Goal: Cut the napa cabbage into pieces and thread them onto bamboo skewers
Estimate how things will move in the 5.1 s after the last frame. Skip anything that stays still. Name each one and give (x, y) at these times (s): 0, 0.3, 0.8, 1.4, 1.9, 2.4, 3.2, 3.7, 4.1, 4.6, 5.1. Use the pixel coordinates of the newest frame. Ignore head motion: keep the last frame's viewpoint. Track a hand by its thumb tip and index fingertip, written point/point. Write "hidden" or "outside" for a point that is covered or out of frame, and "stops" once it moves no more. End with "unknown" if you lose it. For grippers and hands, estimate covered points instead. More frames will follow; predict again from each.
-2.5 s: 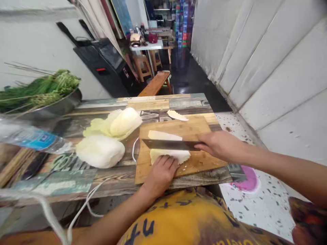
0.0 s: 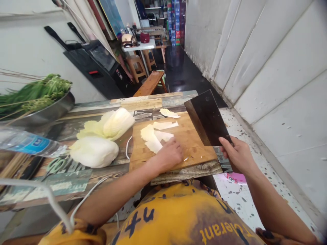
dark cleaver: (208, 120) (240, 118) (204, 123) (164, 124) (158, 124) (173, 113) (178, 121) (180, 119) (182, 117) (172, 126) (172, 126)
napa cabbage leaf: (152, 139) (152, 139) (157, 142) (157, 140) (158, 140) (153, 136) (140, 162) (134, 168) stops
napa cabbage leaf: hidden hidden hidden hidden hidden hidden hidden (124, 116) (146, 117) (169, 134) (169, 135)
thin cabbage strip: (166, 125) (166, 125) (166, 125) hidden hidden (165, 122) (173, 106) stops
left hand: (182, 153)/(178, 155) (199, 142)/(197, 144) (145, 138)/(158, 133) (150, 141)/(157, 137) (151, 141)/(158, 137) (148, 134)/(154, 131) (138, 169)/(149, 149) (127, 126)/(129, 127) (142, 123)/(144, 125) (170, 143)/(172, 143) (171, 142)/(173, 143)
right hand: (219, 138)/(223, 149) (248, 141)/(247, 152) (221, 136)/(225, 141) (179, 123)/(185, 126) (172, 123)/(180, 122) (186, 112)/(193, 114) (192, 124)/(197, 127) (195, 127)/(199, 130) (196, 126)/(199, 130) (190, 129)/(194, 131) (187, 127)/(193, 129)

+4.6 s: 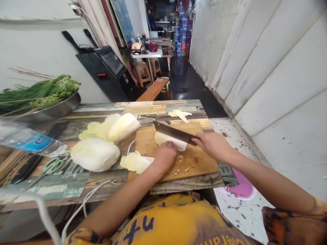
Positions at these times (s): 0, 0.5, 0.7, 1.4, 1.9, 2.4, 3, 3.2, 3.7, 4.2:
dark cleaver: (176, 133) (175, 134) (176, 134) (175, 124) (177, 128) (181, 125) (184, 124) (185, 123) (188, 124) (180, 131)
napa cabbage leaf: (171, 142) (169, 141) (169, 141) (139, 164) (126, 168) stops
napa cabbage leaf: (110, 125) (110, 125) (110, 125) (110, 125) (108, 122) (111, 122) (101, 117) (97, 116) (157, 142) (163, 142)
left hand: (173, 150)/(174, 150) (173, 149)/(174, 150) (174, 150)/(174, 151) (143, 171)/(148, 168) (133, 116)/(128, 115) (111, 109)/(115, 109) unknown
right hand: (194, 139)/(198, 140) (191, 136)/(196, 138) (189, 136)/(195, 139) (187, 129)/(192, 130) (192, 136)/(196, 138) (195, 136)/(198, 139) (196, 135)/(199, 140) (197, 135)/(199, 141) (201, 135)/(203, 142) (198, 143)/(201, 150)

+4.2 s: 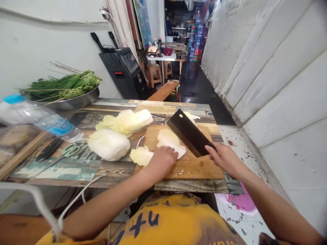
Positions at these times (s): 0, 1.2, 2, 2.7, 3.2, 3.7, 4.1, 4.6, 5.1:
dark cleaver: (189, 133) (177, 141) (187, 118) (186, 139) (181, 138) (193, 141) stops
small yellow napa cabbage head: (138, 120) (138, 120) (138, 120) (140, 119) (140, 119) (153, 127) (152, 124) (152, 121) (156, 114)
napa cabbage leaf: (171, 142) (168, 147) (152, 152) stops
left hand: (175, 161)/(175, 158) (176, 160)/(178, 158) (159, 160)/(160, 159) (148, 125)/(146, 110) (149, 115)/(148, 112) (161, 125)/(163, 118) (155, 122)/(155, 110) (147, 116)/(147, 108) (150, 113)/(153, 106)
right hand: (206, 146)/(208, 154) (188, 146)/(193, 148) (199, 127)/(203, 127) (198, 149)/(199, 142) (184, 143)/(185, 134) (159, 119)/(161, 118) (158, 120)/(162, 114) (159, 115)/(161, 115) (165, 113)/(167, 105)

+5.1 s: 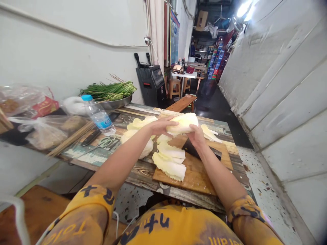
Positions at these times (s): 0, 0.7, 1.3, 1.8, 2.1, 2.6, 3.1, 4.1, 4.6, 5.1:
small yellow napa cabbage head: (182, 124) (179, 126) (176, 130) (178, 140) (176, 141) (179, 143) stops
left hand: (178, 123)/(180, 117) (175, 125)/(175, 121) (172, 134)/(174, 127) (169, 132)/(166, 121) (168, 129)/(163, 121) (178, 154)/(186, 135) (175, 143)/(178, 122) (183, 151)/(185, 135) stops
right hand: (190, 125)/(191, 117) (185, 129)/(190, 115) (186, 132)/(187, 119) (180, 134)/(182, 129) (183, 131)/(181, 131) (185, 132)/(183, 134) (187, 145)/(186, 135) (185, 150)/(184, 132) (184, 145)/(185, 132) (183, 140)/(182, 136)

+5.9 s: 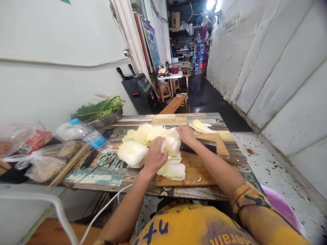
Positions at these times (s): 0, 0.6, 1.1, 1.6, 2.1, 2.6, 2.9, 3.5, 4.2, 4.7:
left hand: (163, 152)/(167, 140) (160, 150)/(160, 145) (163, 149)/(162, 146) (171, 145)/(169, 141) (171, 145)/(168, 142) (172, 148)/(179, 136) (171, 145)/(178, 134) (173, 146)/(177, 134) (169, 145)/(174, 134) (170, 144)/(173, 135)
right hand: (175, 131)/(177, 128) (174, 148)/(175, 146) (172, 150)/(175, 139) (177, 137)/(181, 138) (180, 152)/(178, 141) (177, 142)/(176, 141) (178, 147)/(175, 140) (176, 147)/(171, 135) (176, 144)/(173, 135) (185, 134)/(186, 132)

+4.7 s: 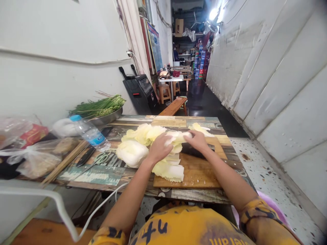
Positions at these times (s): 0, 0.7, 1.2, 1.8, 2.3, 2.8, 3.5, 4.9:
small yellow napa cabbage head: (170, 140) (180, 130) (196, 131) (186, 130) (112, 128) (111, 149) (114, 153) (114, 153)
napa cabbage leaf: (183, 137) (185, 150) (185, 150) (185, 150) (185, 150) (185, 150) (182, 144) (169, 144)
napa cabbage leaf: hidden hidden (181, 135) (164, 142) (164, 142) (164, 142) (170, 141) (156, 143)
left hand: (170, 145)/(173, 137) (184, 132)/(178, 126) (179, 137)/(177, 127) (188, 136)/(184, 125) (121, 134)/(112, 125) (116, 151)/(112, 149) (184, 155)/(184, 142) (165, 165)/(170, 160)
right hand: (184, 136)/(186, 134) (186, 135)/(186, 130) (198, 128)/(194, 132) (192, 133)/(186, 136) (172, 149)/(170, 138) (204, 152)/(203, 150) (184, 149)/(182, 145) (216, 163)/(215, 156)

